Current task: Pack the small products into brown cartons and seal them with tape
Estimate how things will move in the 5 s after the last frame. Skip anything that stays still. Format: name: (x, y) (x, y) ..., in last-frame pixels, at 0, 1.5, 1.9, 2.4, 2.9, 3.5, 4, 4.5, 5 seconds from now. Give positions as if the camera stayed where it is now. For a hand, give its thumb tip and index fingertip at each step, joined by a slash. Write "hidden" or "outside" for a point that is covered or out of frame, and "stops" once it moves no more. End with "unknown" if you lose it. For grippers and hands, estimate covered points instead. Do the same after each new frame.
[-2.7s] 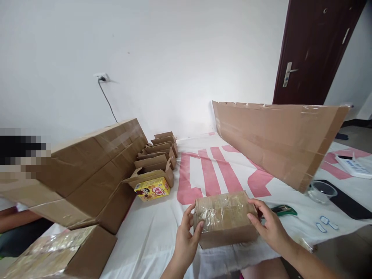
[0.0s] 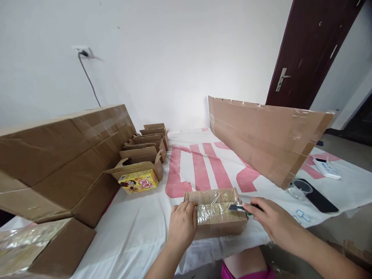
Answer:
green utility knife: (247, 208) (242, 208) (236, 206) (239, 202) (267, 213) stops
strip of clear tape: hidden hidden hidden hidden hidden (213, 204) (212, 207) (212, 226) (220, 250)
right hand: (262, 212)/(244, 204) (251, 213)/(231, 209) (246, 211)/(233, 204) (251, 203)/(236, 197) (257, 198)/(253, 196) (220, 205)/(221, 211) (216, 218)/(218, 224) (219, 231)/(217, 240) (230, 271)/(231, 278)

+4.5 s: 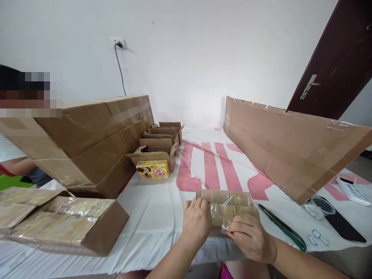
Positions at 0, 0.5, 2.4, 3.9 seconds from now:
small brown taped carton: (226, 212) (229, 215) (232, 223) (228, 219)
strip of clear tape: (226, 226) (232, 252) hidden hidden
left hand: (206, 205)/(209, 208) (205, 205)/(208, 208) (213, 251)/(213, 248) (210, 244)/(209, 232)
right hand: (233, 233)/(230, 241) (243, 276)/outside (264, 238)/(256, 234) unknown

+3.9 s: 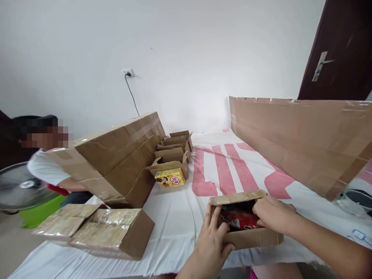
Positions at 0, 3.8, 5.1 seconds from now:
small brown taped carton: (244, 221) (176, 163) (176, 163)
small brown taped carton: (115, 232) (115, 232) (184, 223)
red snack bag: (239, 219) (175, 179) (175, 174)
left hand: (230, 247)/(228, 234) (181, 183)/(170, 176) (169, 265)/(166, 225)

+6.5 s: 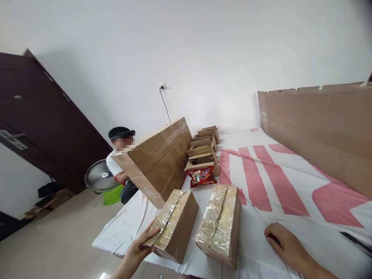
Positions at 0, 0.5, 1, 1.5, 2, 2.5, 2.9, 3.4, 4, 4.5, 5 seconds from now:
small brown taped carton: (220, 223) (220, 223) (261, 237) (265, 238) stops
green utility knife: (357, 243) (357, 243) (311, 229) (260, 214) (240, 221) (283, 211) (291, 215) (288, 226) (348, 240) (320, 220) outside
left hand: (155, 242)/(159, 228) (225, 249)/(210, 222) (237, 252)/(226, 216) (238, 260)/(221, 213) (236, 263)/(225, 214) (237, 262)/(226, 215) (238, 263)/(227, 216) (237, 261)/(226, 216) (238, 261)/(226, 216) (239, 254)/(226, 222) (237, 247)/(240, 233)
right hand: (268, 235)/(267, 239) (274, 243)/(268, 239) unknown

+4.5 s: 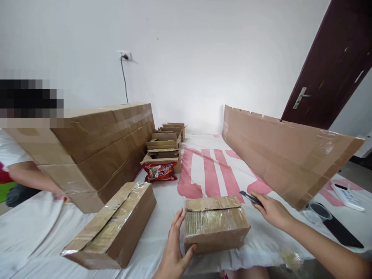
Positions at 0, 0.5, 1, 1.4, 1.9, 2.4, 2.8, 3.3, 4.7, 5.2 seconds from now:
small brown taped carton: (216, 224) (216, 225) (214, 226) (216, 225) (216, 225) (216, 225) (219, 227) (219, 233) stops
green utility knife: (255, 200) (264, 228) stops
left hand: (193, 243)/(184, 215) (194, 235)/(197, 223) (193, 236)/(197, 223) (193, 233)/(196, 223) (194, 232)/(196, 220) (193, 232)/(196, 220) (194, 239)/(198, 234) (194, 245)/(198, 239) (195, 247)/(197, 240) (197, 251)/(198, 242)
right hand: (257, 204)/(250, 195) (254, 204)/(249, 197) (232, 228)/(230, 221) (234, 244)/(232, 252) (263, 231)/(260, 235) (290, 257)/(287, 255) (279, 229)/(281, 230) (240, 209)/(237, 205) (221, 219)/(215, 209) (217, 212)/(215, 218)

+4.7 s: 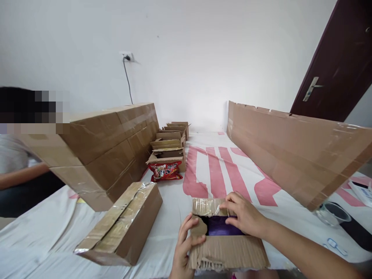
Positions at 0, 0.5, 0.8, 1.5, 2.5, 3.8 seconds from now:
small brown taped carton: (227, 234) (226, 236) (227, 234) (229, 232) (204, 216) (213, 173)
purple tissue pack: (222, 226) (222, 226) (222, 226) (222, 226) (254, 186) (231, 225)
left hand: (202, 248)/(204, 240) (204, 251)/(204, 243) (203, 254)/(204, 243) (199, 271)/(204, 258) (185, 232)/(185, 214) (206, 193)/(203, 189)
right hand: (228, 220)/(221, 209) (223, 212)/(222, 218) (231, 194)/(227, 193) (234, 206)/(229, 201) (272, 186)/(270, 187) (240, 226)/(240, 217)

